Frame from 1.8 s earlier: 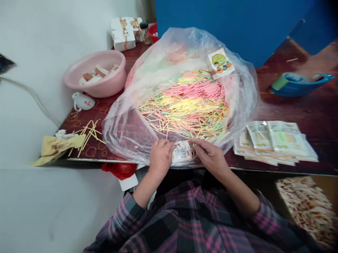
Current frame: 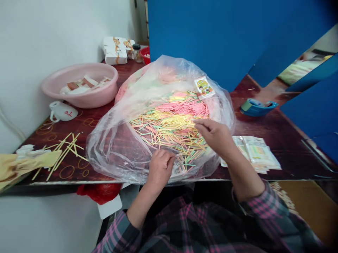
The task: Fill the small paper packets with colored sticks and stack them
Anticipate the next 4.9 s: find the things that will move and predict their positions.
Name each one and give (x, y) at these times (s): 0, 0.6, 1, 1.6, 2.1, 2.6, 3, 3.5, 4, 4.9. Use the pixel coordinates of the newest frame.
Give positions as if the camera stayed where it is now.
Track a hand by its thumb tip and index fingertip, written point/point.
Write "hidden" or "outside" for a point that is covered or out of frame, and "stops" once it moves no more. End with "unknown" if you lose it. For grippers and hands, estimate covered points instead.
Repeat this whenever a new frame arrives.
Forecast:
small printed packet: (173, 160) (176, 162) (175, 160) (178, 155) (181, 158) (181, 157) (180, 157) (178, 160) (181, 157) (184, 160)
bunch of pink sticks: hidden hidden (200, 107) (201, 122) (199, 141) (194, 151) (193, 155) (187, 161) (209, 143) (197, 149)
left hand: (174, 157)/(176, 159) (173, 156)/(174, 159) (173, 152)/(173, 155) (175, 150)/(174, 150) (179, 151)/(177, 155) (177, 151)/(177, 155) (176, 151)/(176, 154) (176, 151)/(176, 155) (179, 151)/(177, 156) (185, 153)/(181, 158)
right hand: (196, 125)/(191, 124) (198, 108)/(197, 109) (198, 108)/(198, 109) (202, 111)/(202, 116) (203, 134)/(197, 137) (184, 151)/(184, 152) (184, 153)/(182, 154) (181, 159)/(180, 163) (216, 127)/(198, 132) (186, 145)/(182, 131)

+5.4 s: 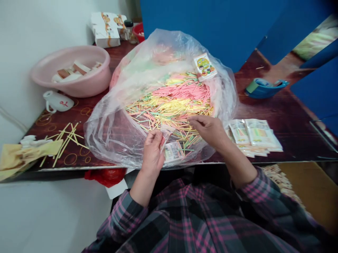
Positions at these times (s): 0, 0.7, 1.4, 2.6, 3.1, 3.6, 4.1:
small printed packet: (165, 136) (168, 138) (177, 144) (188, 140) (249, 135) (250, 127) hidden
bunch of pink sticks: (163, 142) (165, 144) (175, 146) (187, 145) (250, 137) hidden hidden
thick stack of filled packets: (252, 134) (252, 134) (252, 134) (252, 134) (252, 134) (240, 128) (245, 126)
left hand: (163, 131)/(159, 136) (166, 134)/(162, 137) (175, 136)/(172, 139) (187, 141)/(182, 140) (184, 142)/(177, 135) (235, 130)/(231, 128) (242, 131)/(243, 120)
right hand: (189, 121)/(185, 121) (182, 131)/(184, 138) (184, 130)/(185, 121) (187, 137)/(185, 137) (254, 125)/(247, 120) (258, 117)/(258, 110) (251, 119)/(254, 114)

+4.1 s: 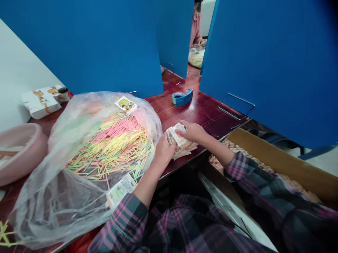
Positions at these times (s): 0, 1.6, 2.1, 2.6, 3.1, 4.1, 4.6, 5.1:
thick stack of filled packets: (177, 136) (174, 139) (176, 140) (175, 141) (181, 139) (182, 145) (184, 144) (183, 137)
left hand: (173, 142)/(172, 132) (179, 147)/(159, 133) (182, 146)/(162, 132) (188, 148)/(176, 132) (189, 146)/(177, 135) (187, 152)/(179, 140) (190, 152)/(173, 135) (189, 147)/(168, 126)
right hand: (176, 130)/(179, 124) (175, 143)/(173, 132) (175, 145)/(172, 129) (175, 146)/(169, 131) (189, 124)/(185, 122) (188, 131)/(188, 131) (194, 136)/(184, 136) unknown

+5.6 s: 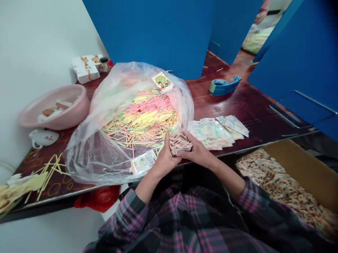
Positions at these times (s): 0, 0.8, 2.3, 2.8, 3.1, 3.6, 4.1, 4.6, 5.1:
thick stack of filled packets: (180, 142) (177, 143) (177, 143) (177, 140) (212, 159) (234, 178) (235, 176) (232, 176) (255, 182)
left hand: (185, 156)/(168, 129) (171, 148)/(171, 138) (183, 160)/(176, 138) (181, 147)/(186, 140) (203, 163)/(202, 139) (227, 182)/(225, 156) (225, 177)/(230, 166) (221, 173)/(230, 170) (230, 177)/(252, 170)
right hand: (175, 153)/(176, 129) (176, 151)/(176, 136) (175, 153)/(177, 136) (177, 149)/(182, 129) (214, 168)/(224, 140) (235, 185)/(236, 170) (252, 194)/(236, 172) (239, 173)/(230, 169) (259, 182)/(252, 175)

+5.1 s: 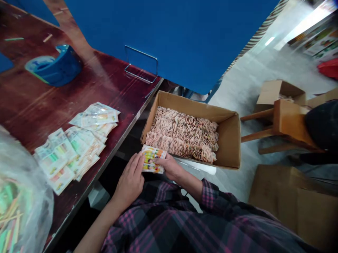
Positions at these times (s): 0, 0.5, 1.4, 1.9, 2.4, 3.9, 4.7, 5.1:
thick stack of filled packets: (153, 160) (181, 158) (211, 156) (210, 155) hidden hidden hidden hidden
small stack of filled packets: (74, 143) (74, 143) (74, 143) (74, 143) (74, 143) (83, 141) (4, 154) outside
left hand: (139, 172)/(145, 154) (138, 168)/(143, 160) (138, 168)/(144, 161) (137, 170)/(143, 163) (120, 192)/(127, 178) (77, 164)/(84, 155) outside outside

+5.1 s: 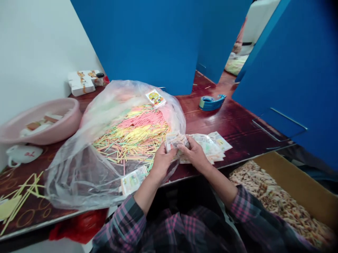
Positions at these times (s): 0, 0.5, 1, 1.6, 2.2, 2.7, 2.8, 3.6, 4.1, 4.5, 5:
small stack of filled packets: (176, 143) (171, 146) (173, 152) (178, 152) (170, 154) (172, 156) (171, 155) (167, 151) (173, 151) (168, 152) (226, 171)
filled printed packet: (220, 142) (220, 142) (220, 142) (220, 142) (220, 142) (219, 139) (219, 139) (178, 155) (180, 150) hidden hidden
left hand: (178, 147)/(176, 142) (173, 152)/(168, 143) (180, 162)/(175, 147) (177, 162)/(176, 152) (175, 159)/(174, 151) (177, 157)/(176, 153) (177, 157)/(175, 152) (172, 153)/(170, 146) (179, 160)/(174, 147) (179, 155)/(177, 149) (212, 165)/(224, 160)
right hand: (178, 145)/(178, 138) (167, 152)/(171, 134) (171, 156)/(176, 137) (172, 157)/(176, 139) (177, 148)/(175, 138) (218, 137)/(220, 135) (218, 138)/(219, 138) (178, 156)/(181, 154) (176, 155)/(178, 144) (179, 154)/(183, 139) (244, 167)/(223, 162)

